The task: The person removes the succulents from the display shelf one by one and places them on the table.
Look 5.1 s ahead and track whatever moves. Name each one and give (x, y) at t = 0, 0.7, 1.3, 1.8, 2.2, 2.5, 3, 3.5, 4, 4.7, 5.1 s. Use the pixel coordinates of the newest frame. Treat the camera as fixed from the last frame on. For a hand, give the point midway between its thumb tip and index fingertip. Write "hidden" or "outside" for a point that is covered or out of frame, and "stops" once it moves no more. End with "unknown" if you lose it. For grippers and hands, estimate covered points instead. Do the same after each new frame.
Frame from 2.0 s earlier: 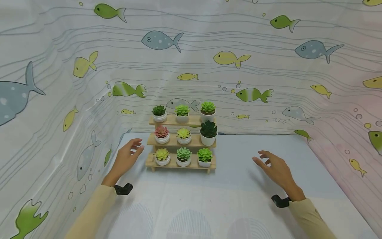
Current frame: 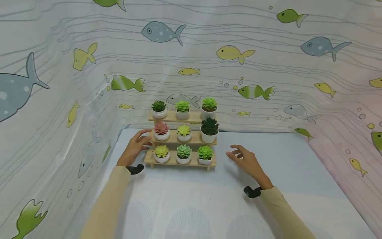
bright green succulent in square white pot: (205, 155) (205, 155) (205, 155) (205, 155) (206, 155) (209, 154) (218, 154) (229, 148) (236, 144) (239, 140) (240, 138)
right hand: (225, 151) (208, 155) (205, 156) (204, 155) (205, 155) (208, 154) (217, 154) (227, 149) (235, 145) (239, 141) (239, 137)

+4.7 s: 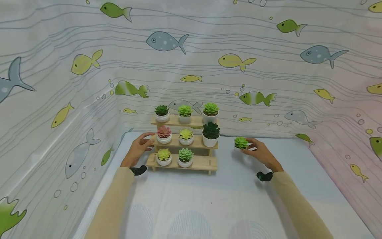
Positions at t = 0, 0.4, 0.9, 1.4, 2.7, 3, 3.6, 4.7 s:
right hand: (240, 145) (240, 142) (242, 143) (242, 143) (242, 141) (234, 145) (221, 152) (196, 157)

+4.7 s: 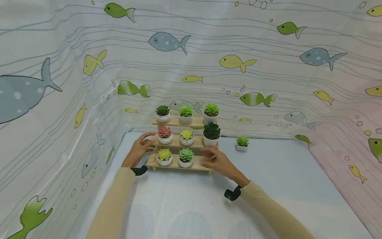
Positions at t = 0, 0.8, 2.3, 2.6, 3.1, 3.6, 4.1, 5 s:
pale green succulent in round white pot: (186, 158) (186, 158) (186, 159) (186, 159) (189, 157) (197, 157) (205, 157) (226, 152)
right hand: (197, 157) (187, 157) (183, 159) (183, 159) (186, 157) (194, 157) (202, 157) (223, 152)

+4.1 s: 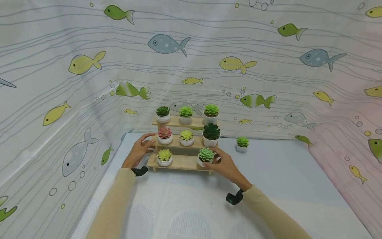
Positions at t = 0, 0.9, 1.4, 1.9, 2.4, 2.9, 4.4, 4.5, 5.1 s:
pale green succulent in round white pot: (205, 157) (226, 153) (237, 152) (246, 151) (255, 150) (261, 148) stops
right hand: (202, 157) (223, 153) (233, 152) (244, 151) (253, 149) (259, 147) (261, 145) stops

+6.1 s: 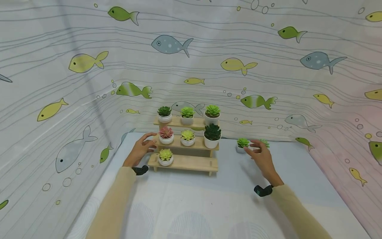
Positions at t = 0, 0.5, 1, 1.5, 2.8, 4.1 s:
right hand: (245, 144) (229, 148) (216, 153) (202, 156) (169, 156) (163, 158)

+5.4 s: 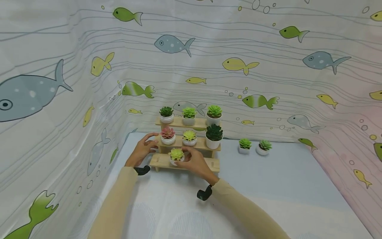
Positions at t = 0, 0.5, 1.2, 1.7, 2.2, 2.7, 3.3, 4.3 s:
yellow succulent in round white pot: (177, 157) (188, 156) (208, 155) (223, 154) (243, 151) (259, 150) (277, 151) (286, 151)
right hand: (174, 156) (186, 155) (207, 154) (222, 154) (241, 151) (258, 149) (276, 151) (286, 151)

